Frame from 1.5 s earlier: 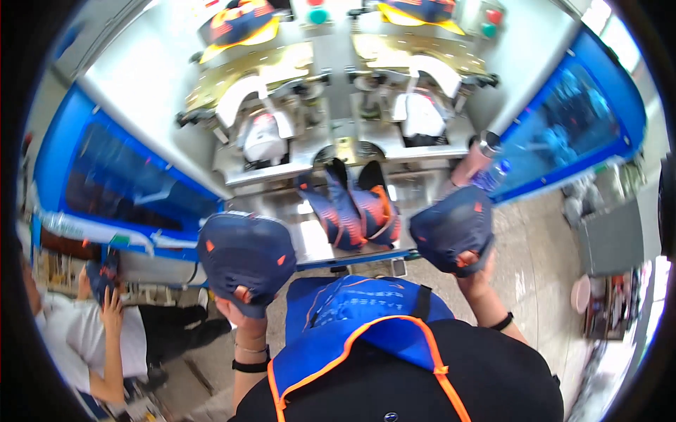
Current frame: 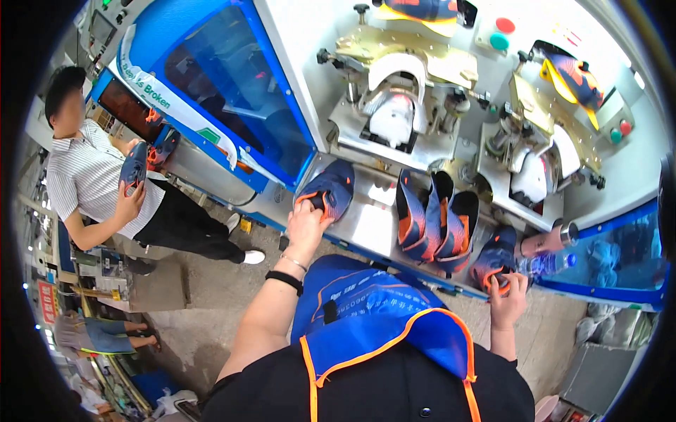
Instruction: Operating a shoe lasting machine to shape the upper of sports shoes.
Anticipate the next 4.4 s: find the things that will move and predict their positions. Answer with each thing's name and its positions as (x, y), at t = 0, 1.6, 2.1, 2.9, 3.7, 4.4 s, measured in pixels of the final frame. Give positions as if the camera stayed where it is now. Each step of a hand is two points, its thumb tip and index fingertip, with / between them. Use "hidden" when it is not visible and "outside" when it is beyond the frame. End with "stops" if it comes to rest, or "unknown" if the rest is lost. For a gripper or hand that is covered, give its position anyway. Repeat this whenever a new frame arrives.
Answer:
navy and orange shoe upper: (328, 193) (320, 182) stops
navy and orange shoe upper: (423, 7) (350, 168) (356, 151) (388, 115) (385, 112) (382, 114)
left hand: (330, 223)/(319, 217) (330, 206)/(342, 194) (333, 201)/(346, 188) (345, 120)/(366, 131) (345, 117)/(367, 134) (344, 128)/(364, 143)
right hand: (494, 276)/(503, 275) (322, 212)/(320, 165) (347, 192)/(324, 146) (352, 117)/(366, 102) (353, 113)/(365, 105) (353, 123)/(365, 111)

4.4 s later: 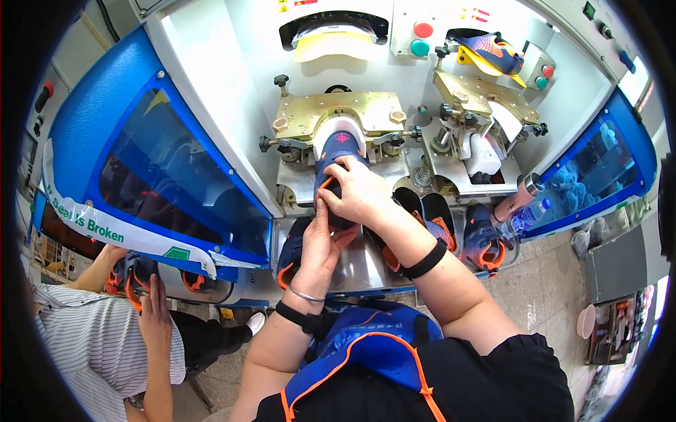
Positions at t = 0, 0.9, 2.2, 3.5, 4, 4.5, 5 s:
navy and orange shoe upper: (340, 166) (354, 184) stops
navy and orange shoe upper: (493, 53) (493, 53) (493, 53) (504, 101) (495, 168) (498, 159) (498, 159)
navy and orange shoe upper: (439, 222) (437, 229) (349, 61) (354, 34) stops
left hand: (317, 200)/(339, 205) (346, 233)/(365, 248) (294, 271)/(327, 256) (412, 239)/(431, 247) (503, 186)/(500, 187) (510, 180)/(508, 186) (505, 180)/(509, 189)
right hand: (324, 192)/(330, 173) (459, 266)/(467, 252) (396, 81)/(403, 67) (512, 141)/(526, 138) (515, 203)/(525, 196) (518, 174)/(517, 154) (516, 174)/(516, 155)

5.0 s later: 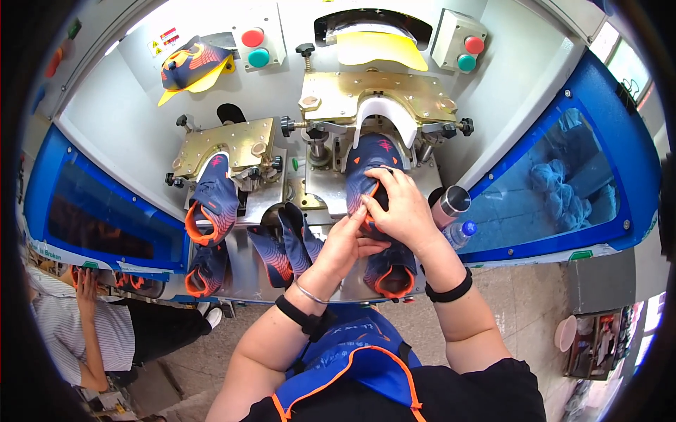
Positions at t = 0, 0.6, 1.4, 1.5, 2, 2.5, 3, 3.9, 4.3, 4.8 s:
navy and orange shoe upper: (207, 270) (207, 270) (207, 270) (207, 270) (208, 280) (165, 374) (154, 396) (149, 388) stops
navy and orange shoe upper: (391, 271) (391, 271) (391, 271) (391, 271) (398, 285) (179, 331) (153, 356) (147, 344) stops
navy and orange shoe upper: (374, 174) (373, 177) (402, 218) stops
left hand: (357, 206)/(375, 216) (360, 212)/(373, 218) (348, 263)/(351, 263) (274, 280)/(275, 287) (209, 313)/(204, 302) (186, 393)/(174, 387) (176, 409)/(168, 407) (174, 401)/(167, 399) stops
right hand: (368, 200)/(374, 173) (370, 202)/(378, 178) (403, 263)/(411, 242) (418, 291)/(426, 279) (395, 314)/(406, 298) (195, 354)/(182, 333) (165, 367)/(151, 353) (163, 362)/(153, 345) (167, 366)/(158, 349) (169, 365)/(160, 346)

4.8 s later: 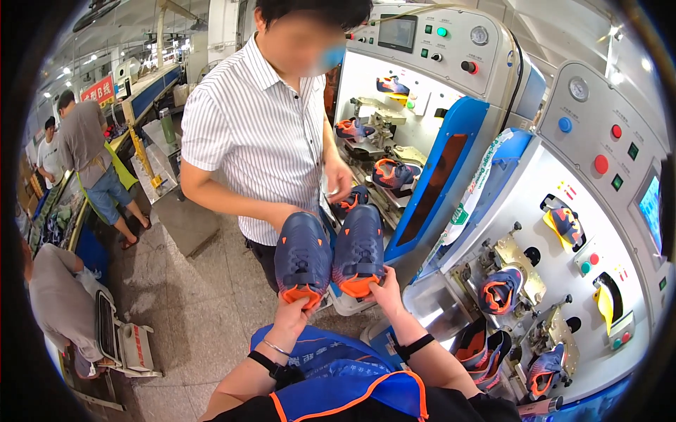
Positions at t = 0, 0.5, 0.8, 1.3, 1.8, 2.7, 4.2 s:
navy and orange shoe upper: (303, 257) (303, 257) (313, 255) (322, 254) (325, 250) (427, 285) (427, 285)
navy and orange shoe upper: (359, 249) (359, 248) (388, 240) (389, 245) (393, 250) (495, 392) (495, 392)
left hand: (308, 298)/(298, 284) (306, 298)/(294, 281) (310, 295)/(299, 279) (319, 295)/(308, 277) (320, 288)/(315, 274) (425, 295)/(422, 297) (437, 378)/(433, 377)
right hand: (370, 283)/(380, 267) (371, 282)/(380, 267) (386, 273)/(395, 261) (393, 277)/(404, 263) (400, 279)/(411, 265) (502, 410)/(504, 414) (469, 371)/(469, 370)

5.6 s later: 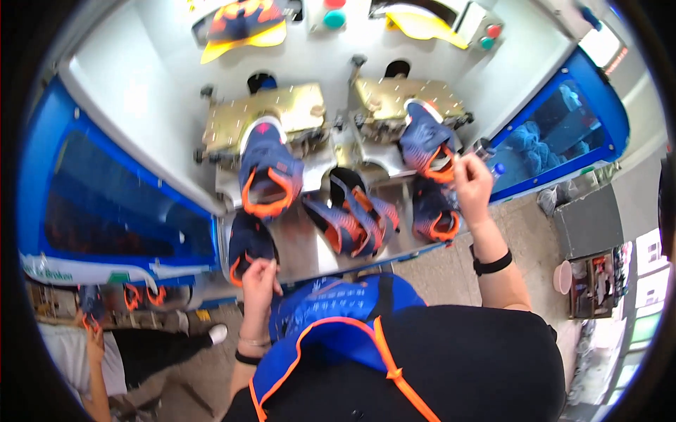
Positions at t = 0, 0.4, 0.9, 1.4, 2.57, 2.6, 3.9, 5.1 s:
navy and orange shoe upper: (268, 171) (268, 171) (268, 171) (270, 182) (326, 193) (365, 205) (481, 220) hidden
navy and orange shoe upper: (243, 19) (243, 19) (243, 19) (243, 19) (243, 19) (243, 19) (243, 19) (221, 63)
navy and orange shoe upper: (377, 214) (374, 214) (476, 112) (433, 27) (428, 22) stops
left hand: (273, 261)/(277, 270) (321, 252)/(318, 243) (249, 230)/(268, 221) (250, 222)/(269, 217) (316, 220)/(316, 203) (347, 235)/(346, 214) (394, 254)/(394, 244) (267, 295)/(268, 291)
right hand: (453, 161)/(456, 170) (385, 224)/(392, 223) (496, 180)/(511, 168) (462, 30)/(463, 25) (366, 243)/(357, 238) (361, 247)/(352, 241) (476, 262)/(494, 253) (223, 82)/(238, 70)

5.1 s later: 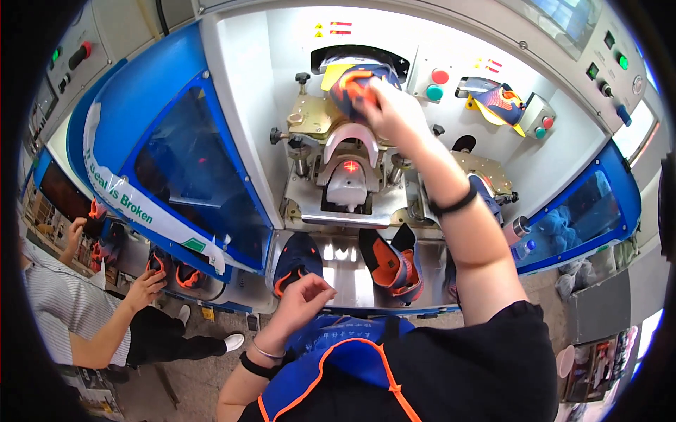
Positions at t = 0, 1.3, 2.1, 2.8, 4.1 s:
navy and orange shoe upper: (361, 90) (343, 188) (343, 185) (343, 184) (355, 198)
left hand: (331, 295)/(331, 292) (324, 210)/(334, 211) (321, 207)/(334, 214) (320, 208)/(332, 214) (356, 246)/(366, 250)
right hand: (361, 106)/(374, 101) (328, 208)/(336, 185) (327, 206)/(334, 185) (325, 206)/(330, 184) (427, 288)/(428, 286)

